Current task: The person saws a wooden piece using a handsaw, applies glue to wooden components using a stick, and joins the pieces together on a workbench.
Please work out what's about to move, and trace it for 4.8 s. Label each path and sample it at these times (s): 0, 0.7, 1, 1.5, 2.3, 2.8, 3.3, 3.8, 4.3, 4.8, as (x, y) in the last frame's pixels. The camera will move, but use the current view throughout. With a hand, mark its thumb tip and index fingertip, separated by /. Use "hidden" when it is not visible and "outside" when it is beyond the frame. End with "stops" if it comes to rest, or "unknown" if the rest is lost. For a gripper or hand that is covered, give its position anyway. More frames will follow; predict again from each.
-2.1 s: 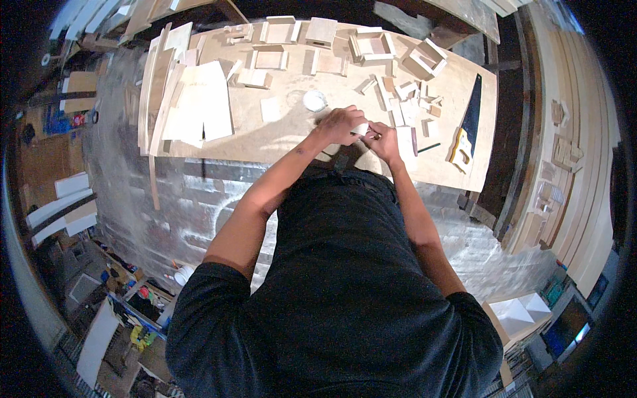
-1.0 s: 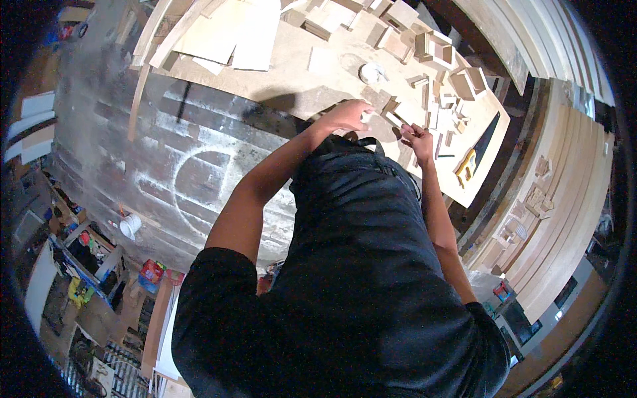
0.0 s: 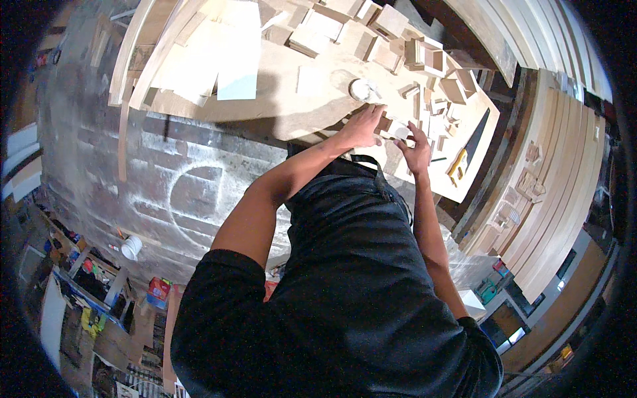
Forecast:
small square plywood piece: (399, 131) (396, 131) (397, 131) (416, 136) (402, 123) (397, 125) (395, 125) (399, 126) (394, 127) (393, 124)
left hand: (379, 142)/(384, 108) (376, 135)/(384, 109) (376, 135)/(384, 110) (374, 135)/(384, 110) (381, 141)/(387, 110) (384, 138)/(391, 112) (380, 134)/(388, 111) (377, 133)/(388, 107) (382, 136)/(390, 105) (386, 126)/(389, 115)
right hand: (395, 142)/(409, 122) (394, 141)/(400, 125) (395, 141)/(401, 125) (420, 144)/(416, 141) (410, 130)/(401, 128) (405, 133)/(396, 132) (404, 134)/(395, 131) (407, 136)/(401, 132) (404, 135)/(401, 129) (401, 129)/(398, 124)

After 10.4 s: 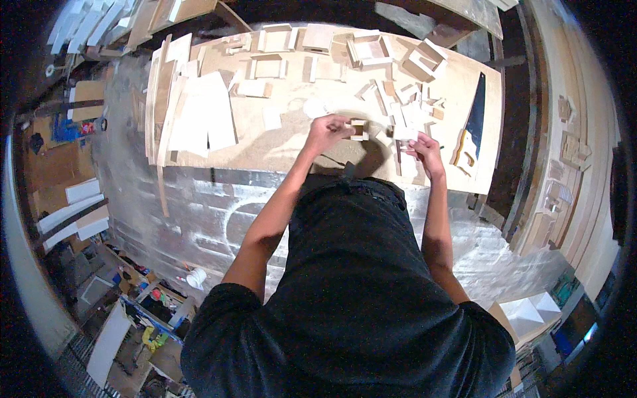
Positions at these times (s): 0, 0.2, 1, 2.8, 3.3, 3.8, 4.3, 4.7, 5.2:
small wooden chair-like assembly: (356, 129) (356, 129) (357, 130) (356, 132) (355, 132) (353, 132) (365, 125) (386, 120) (395, 121)
small square plywood piece: (405, 132) (425, 149) (412, 152) (380, 116) (380, 116) (380, 116) hidden hidden hidden
left hand: (353, 133)/(348, 123) (344, 153)/(336, 122) (351, 142)/(350, 112) (346, 144)/(346, 128) (342, 145)/(341, 124) (346, 145)/(344, 124) (357, 144)/(352, 118) (365, 135)/(364, 107) (372, 140)/(370, 101)
right hand: (410, 143)/(408, 133) (426, 158)/(427, 150) (418, 161)/(415, 150) (365, 139)/(366, 136) (366, 140)/(369, 119) (363, 136)/(361, 120) (366, 144)/(374, 119) (383, 145)/(390, 115) (393, 152)/(393, 121)

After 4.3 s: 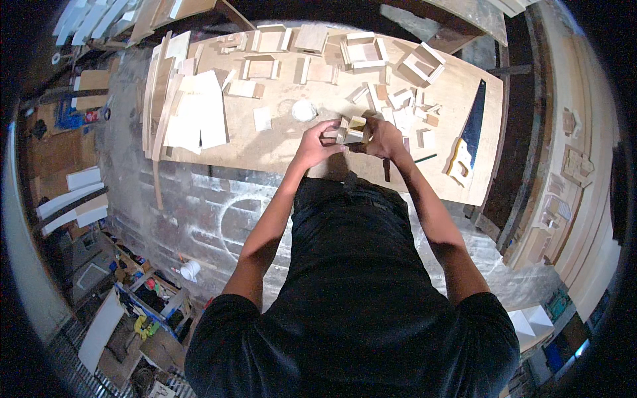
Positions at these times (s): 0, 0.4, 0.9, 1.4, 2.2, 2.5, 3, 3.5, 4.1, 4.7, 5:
small wooden chair-like assembly: (351, 130) (369, 126) (372, 128) (363, 137) (345, 142) (348, 137) (342, 126) (333, 126) (340, 130) stops
left hand: (345, 148)/(341, 121) (348, 141)/(349, 112) (346, 149)/(349, 108) (336, 159)/(339, 108) (310, 171)/(314, 109) (313, 165)/(318, 104) (301, 164)/(312, 85) (296, 163)/(301, 93) (304, 166)/(312, 97) (286, 129)/(312, 96) (290, 130)/(312, 98)
right hand: (354, 149)/(365, 124) (367, 152)/(377, 121) (369, 162)/(372, 128) (355, 174)/(363, 138) (337, 183)/(350, 134) (339, 181)/(352, 128) (331, 175)/(342, 118) (326, 172)/(335, 116) (327, 178)/(341, 119) (324, 174)/(337, 121) (328, 173)/(339, 124)

